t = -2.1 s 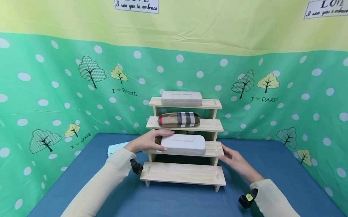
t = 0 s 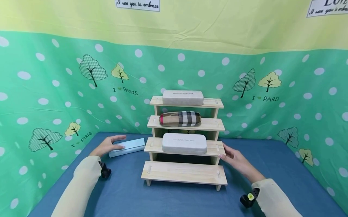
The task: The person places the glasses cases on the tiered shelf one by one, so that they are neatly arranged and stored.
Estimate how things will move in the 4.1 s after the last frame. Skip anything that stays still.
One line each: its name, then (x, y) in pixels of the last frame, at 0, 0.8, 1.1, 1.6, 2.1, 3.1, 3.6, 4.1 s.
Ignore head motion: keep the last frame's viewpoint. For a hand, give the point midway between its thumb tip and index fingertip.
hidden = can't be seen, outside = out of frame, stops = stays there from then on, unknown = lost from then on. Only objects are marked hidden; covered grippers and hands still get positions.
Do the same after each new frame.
light blue glasses case: (128, 147) (128, 145) (127, 144) (124, 141) (119, 139) (129, 137) (148, 146) (168, 162)
left hand: (122, 143) (122, 148) (121, 147) (117, 143) (111, 141) (120, 142) (139, 151) (159, 164)

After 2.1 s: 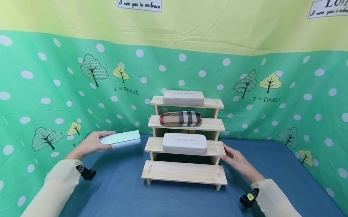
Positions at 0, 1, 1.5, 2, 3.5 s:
light blue glasses case: (121, 140) (130, 142) (149, 150) (168, 164) (184, 171)
left hand: (112, 140) (122, 142) (140, 151) (160, 164) (176, 170)

